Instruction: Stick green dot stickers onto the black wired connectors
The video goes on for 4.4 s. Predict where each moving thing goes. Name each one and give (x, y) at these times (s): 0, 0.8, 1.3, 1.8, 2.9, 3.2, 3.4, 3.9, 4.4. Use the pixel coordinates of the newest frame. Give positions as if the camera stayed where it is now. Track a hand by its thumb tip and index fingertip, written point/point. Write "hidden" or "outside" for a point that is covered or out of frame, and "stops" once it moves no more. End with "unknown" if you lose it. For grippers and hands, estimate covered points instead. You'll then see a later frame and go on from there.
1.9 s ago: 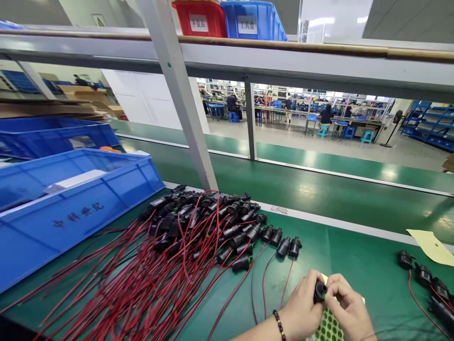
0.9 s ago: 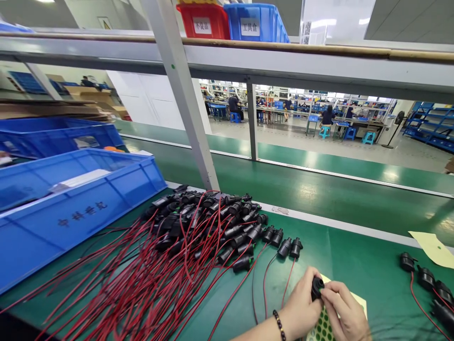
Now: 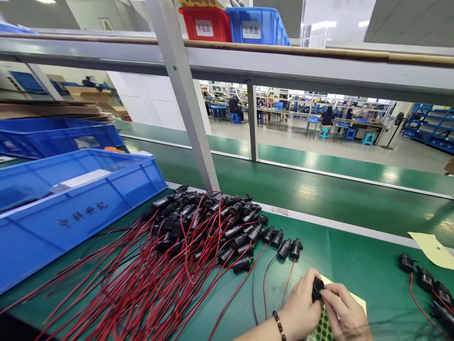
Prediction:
black wired connector: (317, 289) (315, 288) (315, 285) (304, 270) (293, 259) stops
black wired connector: (406, 263) (406, 263) (406, 263) (406, 263) (406, 263) (406, 263) (406, 263) (405, 264) (319, 301)
yellow sheet of green dot stickers: (328, 325) (328, 325) (328, 325) (327, 315) (331, 313) (338, 311) stops
green dot sticker: (321, 293) (319, 292) (313, 280) (308, 269) hidden hidden hidden hidden hidden
left hand: (316, 303)/(320, 288) (315, 303)/(318, 286) (323, 288)/(320, 286) (303, 286)/(308, 262) (316, 298)/(318, 297) (315, 308)/(319, 295) (315, 308)/(320, 295) (318, 301)/(321, 289) (329, 293)/(328, 293)
right hand: (326, 302)/(317, 296) (326, 300)/(318, 294) (335, 292)/(328, 287) (332, 292)/(327, 293) (336, 284)/(331, 285) (353, 271)/(348, 267) (388, 266)/(382, 261) (406, 267)/(399, 261) (334, 302)/(327, 279)

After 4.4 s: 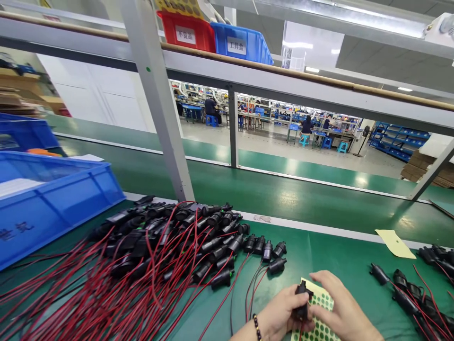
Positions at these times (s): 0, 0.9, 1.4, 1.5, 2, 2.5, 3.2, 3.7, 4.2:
black wired connector: (302, 301) (300, 300) (300, 302) (299, 302) (300, 302) (299, 302) (298, 299) (294, 292) (301, 291)
yellow sheet of green dot stickers: (319, 314) (319, 315) (318, 316) (318, 316) (318, 317) (317, 318) (309, 319) stops
green dot sticker: hidden hidden hidden hidden hidden hidden hidden (306, 285) (306, 297)
left hand: (311, 294)/(310, 296) (312, 300)/(308, 299) (312, 300)/(308, 299) (313, 301)/(308, 299) (313, 300)/(307, 299) (313, 299)/(308, 298) (314, 316)/(308, 299) (307, 304)/(303, 291) (307, 305)/(305, 296)
right hand: (315, 304)/(309, 282) (327, 300)/(324, 302) (327, 299)/(325, 303) (328, 299)/(323, 298) (326, 300)/(325, 305) (329, 297)/(327, 308) (328, 291)/(328, 298) (310, 290)/(311, 299) (309, 296)/(309, 307)

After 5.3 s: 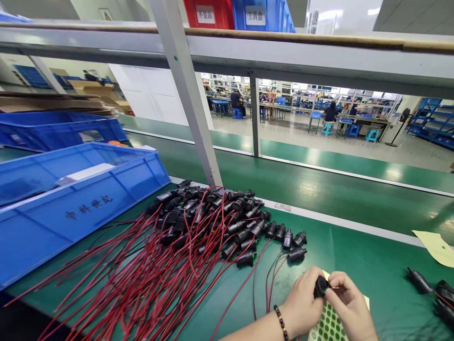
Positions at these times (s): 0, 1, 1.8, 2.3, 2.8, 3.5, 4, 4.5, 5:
black wired connector: (321, 287) (318, 286) (319, 285) (316, 283) (270, 234) (255, 227) stops
black wired connector: (419, 281) (419, 281) (419, 281) (419, 281) (419, 281) (419, 281) (411, 272) (322, 286) (320, 296)
yellow sheet of green dot stickers: (332, 318) (332, 318) (332, 318) (332, 318) (338, 318) (350, 315) (345, 311) (347, 315) (347, 315)
left hand: (319, 302)/(325, 289) (322, 300)/(322, 288) (322, 300)/(321, 286) (326, 297)/(318, 280) (275, 241)/(278, 234) (332, 293)/(332, 290) (330, 285)/(326, 283) (328, 280)/(327, 281) (331, 289)/(328, 295)

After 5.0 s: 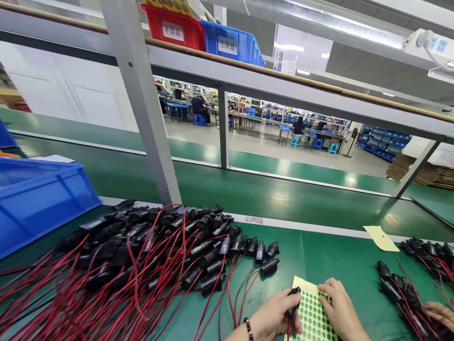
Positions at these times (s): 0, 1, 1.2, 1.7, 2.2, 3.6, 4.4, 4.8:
black wired connector: (292, 303) (292, 304) (291, 304) (284, 287) (288, 291) stops
yellow sheet of green dot stickers: (313, 314) (310, 316) (297, 315) stops
green dot sticker: hidden hidden hidden (301, 280) (295, 291) stops
left hand: (302, 293)/(300, 301) (304, 296)/(301, 304) (303, 295)/(299, 302) (290, 300)/(285, 282) (294, 302)/(292, 288) (290, 306)/(292, 290) stops
right hand: (323, 297)/(317, 295) (321, 298)/(321, 308) (324, 293)/(321, 297) (303, 278)/(301, 285) (297, 293)/(295, 299) (297, 299)/(294, 303) (297, 297)/(294, 295) (298, 295)/(297, 295)

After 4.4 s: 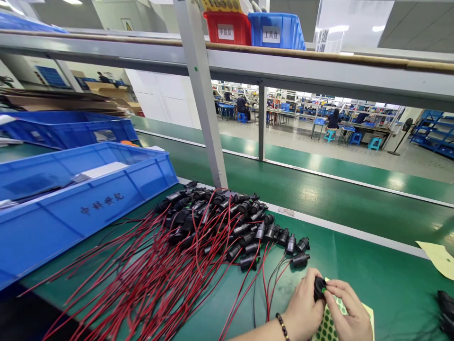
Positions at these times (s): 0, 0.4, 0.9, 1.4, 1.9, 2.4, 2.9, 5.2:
black wired connector: (319, 288) (320, 288) (320, 289) (320, 289) (321, 289) (320, 290) (318, 289) (282, 239)
yellow sheet of green dot stickers: (333, 321) (333, 321) (333, 321) (333, 321) (333, 321) (333, 321) (333, 321) (337, 313)
left hand: (318, 302)/(322, 286) (319, 302)/(322, 288) (321, 302)/(322, 288) (320, 304)/(322, 288) (320, 304)/(321, 287) (318, 304)/(321, 287) (320, 300)/(321, 287) (288, 243)/(288, 224)
right hand: (329, 297)/(325, 294) (330, 295)/(328, 294) (329, 295)/(328, 298) (330, 294)/(328, 295) (336, 292)/(332, 286) (328, 297)/(326, 295) (327, 302)/(321, 298) (335, 286)/(330, 287)

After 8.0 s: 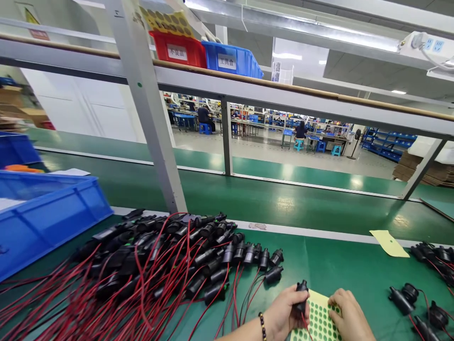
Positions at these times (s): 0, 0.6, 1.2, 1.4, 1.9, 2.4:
black wired connector: hidden (296, 295) (302, 285) (297, 285) (296, 292) (296, 293)
yellow sheet of green dot stickers: (319, 320) (307, 303) stops
green dot sticker: hidden (323, 277) (317, 279) (318, 280) (308, 292) (306, 295)
right hand: (333, 311)/(330, 311) (324, 281)/(324, 289) (319, 278)/(318, 282) (319, 278)/(319, 281) (310, 293)/(308, 302) (307, 298)/(307, 306)

